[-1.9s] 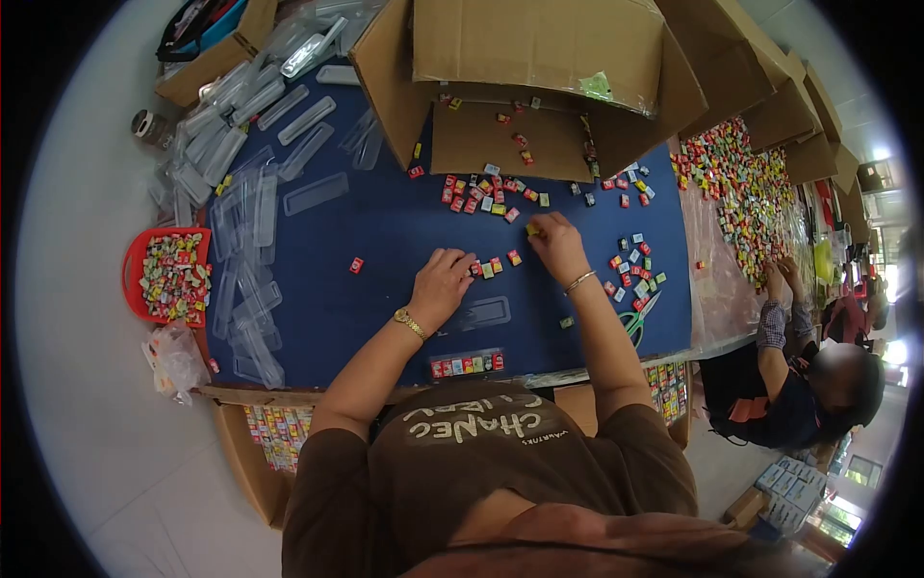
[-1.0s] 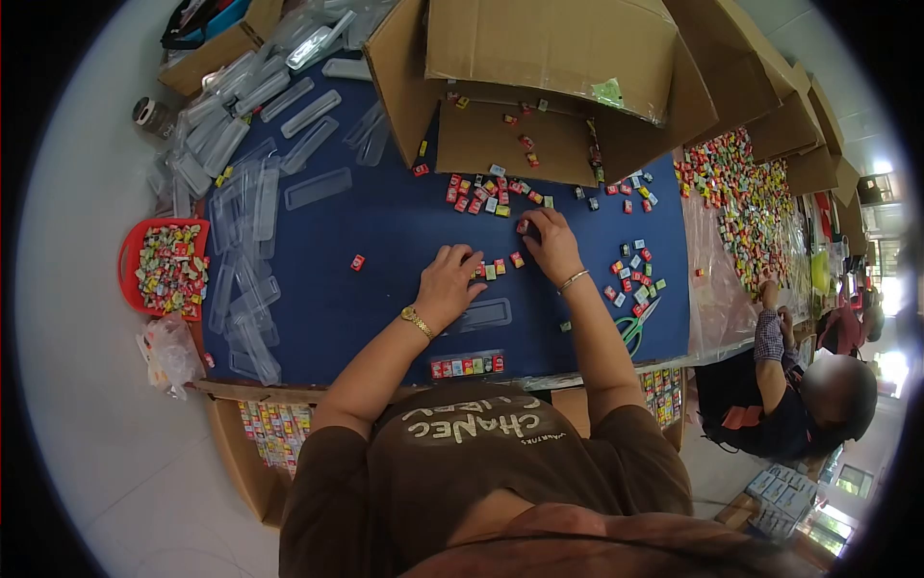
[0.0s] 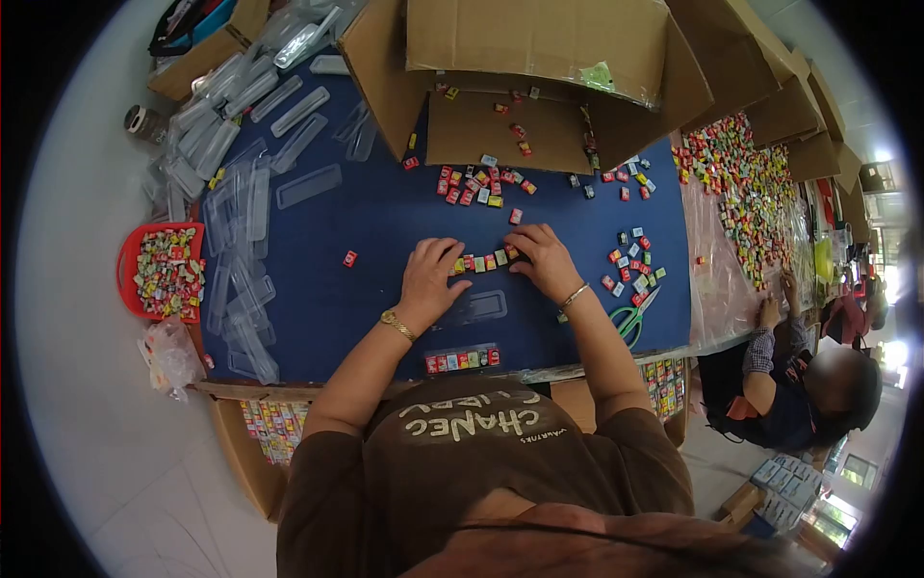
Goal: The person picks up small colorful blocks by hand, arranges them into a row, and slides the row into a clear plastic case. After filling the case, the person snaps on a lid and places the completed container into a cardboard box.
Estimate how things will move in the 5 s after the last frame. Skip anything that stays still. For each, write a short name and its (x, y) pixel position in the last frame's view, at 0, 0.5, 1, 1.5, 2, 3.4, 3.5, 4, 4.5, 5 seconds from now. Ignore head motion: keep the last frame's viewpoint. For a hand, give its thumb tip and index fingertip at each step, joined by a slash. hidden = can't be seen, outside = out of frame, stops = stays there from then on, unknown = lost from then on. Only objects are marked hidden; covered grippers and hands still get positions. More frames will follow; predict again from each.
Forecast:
clear plastic case: (471, 308) (471, 308) (463, 314) (463, 308) (462, 310) (461, 359) stops
clear plastic case: (309, 186) (309, 186) (309, 186) (309, 186) (309, 186) (309, 186) (309, 184) (461, 289) stops
row of colorful blocks: (484, 262) (477, 272) (467, 311) (467, 307) (464, 311) (461, 362) stops
bunch of loose colorful blocks: (478, 184) (478, 184) (478, 184) (478, 184) (478, 184) (478, 184) (478, 184) (472, 183) (457, 204) (453, 204)
left hand: (465, 281)/(462, 247) (460, 283)/(465, 263) (442, 327)/(447, 310) (443, 327)/(446, 316) (442, 320)/(446, 307) (319, 213)/(316, 199) (308, 195)/(307, 185) (457, 305)/(457, 299) (459, 242)/(459, 228) (450, 226)/(449, 215)
right hand: (516, 267)/(509, 242) (492, 277)/(487, 258) (496, 316)/(489, 303) (496, 309)/(492, 307) (486, 309)/(486, 302) (506, 284)/(510, 274) (502, 280)/(505, 270) (484, 178)/(491, 156) (481, 232)/(477, 215) (463, 226)/(467, 216)

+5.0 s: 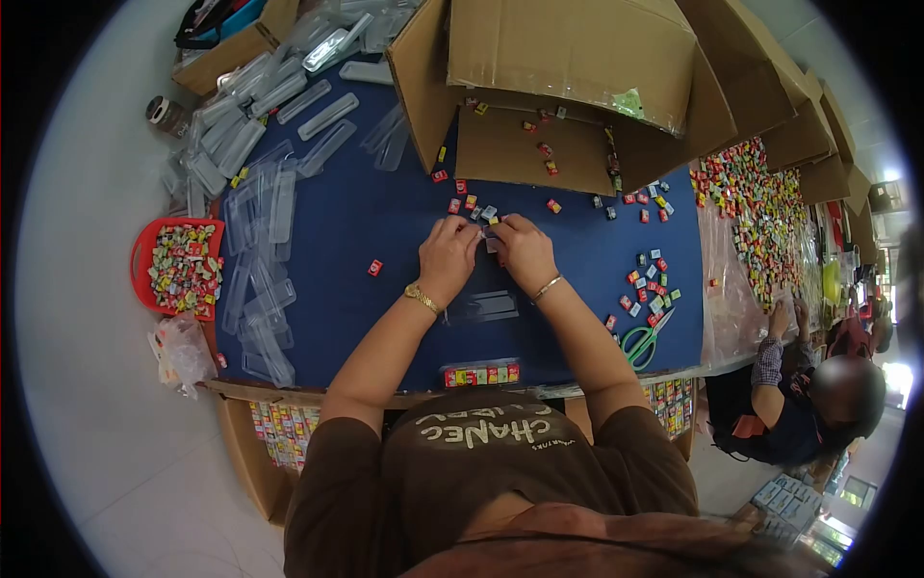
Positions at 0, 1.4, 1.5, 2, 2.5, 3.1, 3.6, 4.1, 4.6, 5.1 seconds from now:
bunch of loose colorful blocks: (481, 220) (499, 225) stops
left hand: (478, 241)/(477, 230) (466, 272)/(459, 255) (471, 275)/(464, 256) (475, 276)/(477, 252) (433, 265)/(433, 251) (433, 265)/(433, 252) (434, 265)/(434, 251) (432, 263)/(432, 248) (438, 267)/(435, 254) (458, 284)/(451, 259)
right hand: (490, 241)/(494, 232) (524, 257)/(524, 241) (522, 262)/(520, 250) (499, 267)/(497, 253) (514, 327)/(523, 322) (515, 321)/(517, 319) (574, 368)/(576, 367) (580, 399)/(582, 399) (566, 324)/(571, 307) (509, 274)/(505, 256)

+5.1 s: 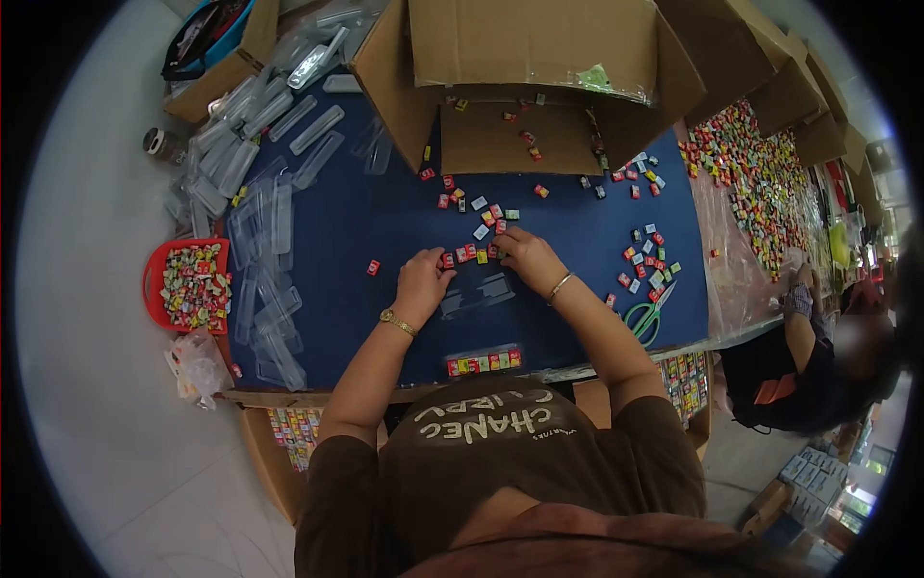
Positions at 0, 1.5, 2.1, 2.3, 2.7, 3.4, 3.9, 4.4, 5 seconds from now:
row of colorful blocks: (472, 254) (473, 258) (473, 264) (471, 265) (474, 263) (471, 266) (470, 264) (478, 297) (487, 292)
left hand: (454, 276)/(445, 253) (459, 273)/(456, 245) (456, 280)/(453, 254) (445, 280)/(445, 258) (435, 273)/(436, 256) (455, 279)/(455, 254) (455, 275)/(458, 257) (462, 311)/(462, 296) (476, 308)/(477, 303)
right hand: (503, 262)/(497, 245) (494, 268)/(486, 245) (508, 263)/(498, 240) (519, 259)/(514, 241) (522, 261)/(519, 246) (496, 268)/(485, 252) (488, 269)/(477, 256) (501, 299)/(493, 284) (505, 294)/(505, 287)

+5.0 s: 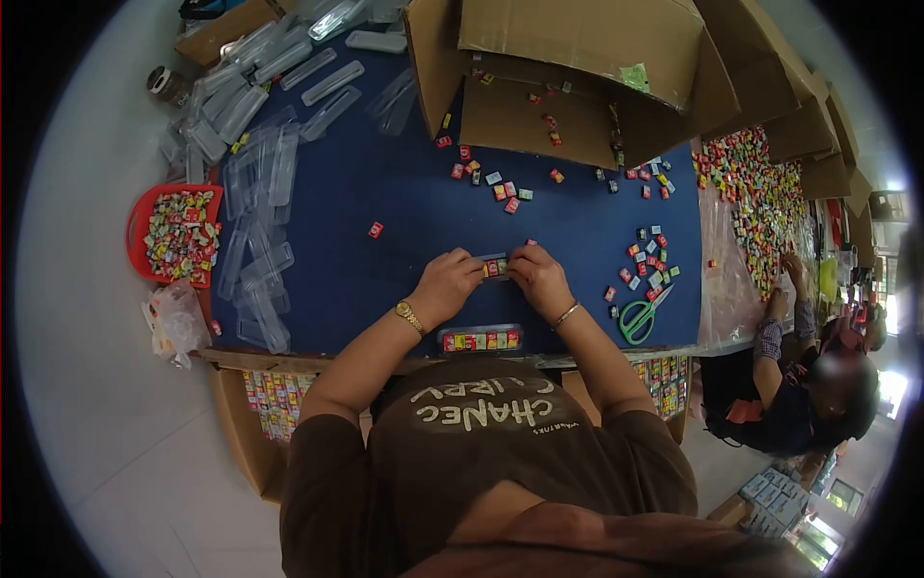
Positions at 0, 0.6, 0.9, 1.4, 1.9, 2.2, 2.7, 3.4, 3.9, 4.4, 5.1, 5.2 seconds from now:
clear plastic case: (488, 269) (472, 279) (482, 338) stops
clear plastic case: hidden (398, 114) (398, 114) (398, 114) (398, 114) (404, 106) (449, 254) (482, 286) stops
row of colorful blocks: (491, 269) (471, 280) (480, 338) stops
small red block: (375, 230) (375, 230) (375, 230) (375, 230) (446, 241) hidden hidden hidden hidden hidden hidden hidden
bunch of loose colorful blocks: (502, 191) (502, 191) (502, 191) (502, 191) (502, 191) (473, 166) (506, 201) stops
left hand: (479, 284)/(480, 279) (448, 299)/(452, 263) (454, 360)/(464, 330) (452, 358)/(458, 330) (438, 240)/(437, 227) (411, 124)/(409, 114) (424, 272)/(431, 261) (485, 237)/(492, 214) (492, 240)/(496, 223) (497, 254)/(506, 229) (466, 244)/(464, 228) (466, 249)/(466, 231)
right hand: (509, 273)/(511, 266) (504, 296)/(496, 271) (514, 357)/(507, 335) (507, 332)/(511, 327) (525, 226)/(527, 220) (474, 190)/(469, 161) (530, 213)/(530, 188) (512, 246)/(513, 232) (517, 221)/(517, 212) (536, 248)/(538, 230) (490, 257)/(479, 243) (495, 257)/(486, 243)

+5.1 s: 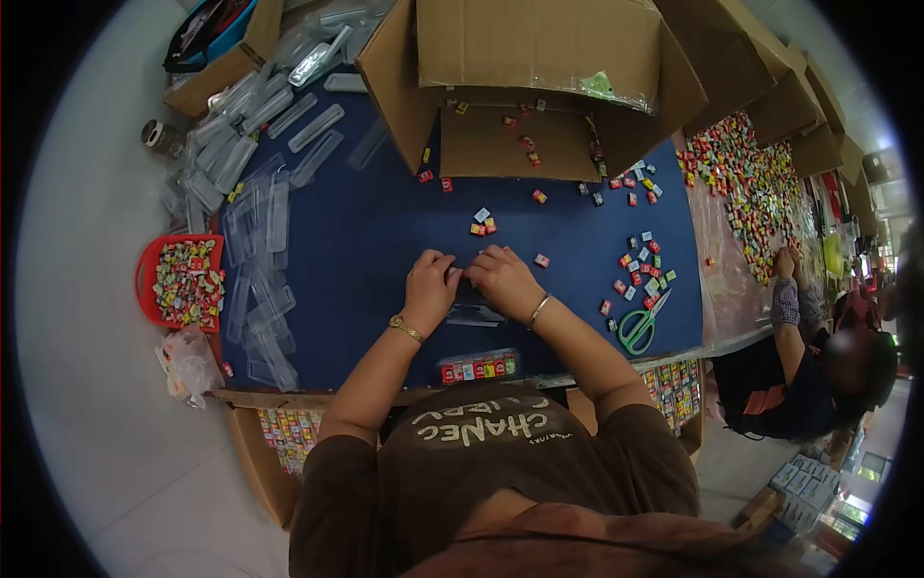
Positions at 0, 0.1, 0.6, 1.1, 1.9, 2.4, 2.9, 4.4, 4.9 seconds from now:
left hand: (456, 274)/(453, 258) (456, 279)/(454, 262) (472, 290)/(470, 268) (487, 261)/(496, 249) (477, 235)/(471, 220) (450, 260)/(451, 243) (460, 292)/(457, 274) (472, 287)/(476, 263) (470, 294)/(474, 280)
right hand: (481, 285)/(468, 272) (486, 284)/(475, 272) (507, 277)/(501, 255) (526, 258)/(522, 243) (490, 232)/(494, 219) (497, 229)/(486, 215) (517, 280)/(513, 260) (525, 284)/(517, 256) (508, 296)/(497, 277)

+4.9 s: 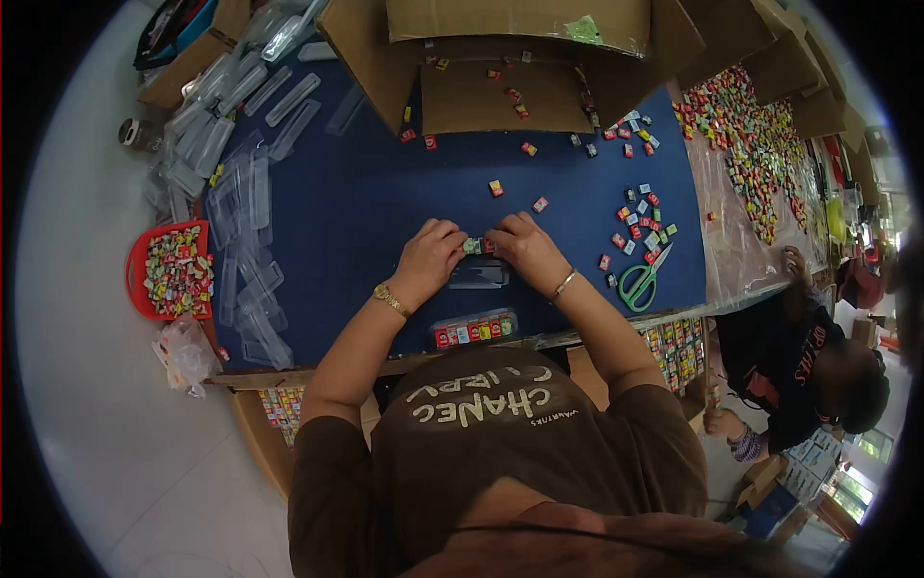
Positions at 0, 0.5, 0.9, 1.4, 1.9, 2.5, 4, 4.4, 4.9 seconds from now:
clear plastic case: (474, 275) (467, 278) (464, 275) (459, 273) (458, 273) (473, 330) stops
row of colorful blocks: (478, 247) (469, 277) (462, 275) (458, 274) (457, 273) (473, 332) stops
left hand: (460, 253)/(463, 239) (438, 283)/(444, 276) (435, 284)/(434, 271) (432, 291)/(430, 277) (434, 293)/(429, 272) (450, 352)/(449, 322) (467, 241)/(474, 223) stops
right hand: (500, 254)/(488, 235) (498, 285)/(496, 272) (497, 282)/(497, 271) (492, 270)/(493, 265) (491, 269)/(487, 258) (513, 337)/(506, 323) (593, 104)/(593, 97) (643, 135)/(650, 123) (642, 187)/(661, 174)

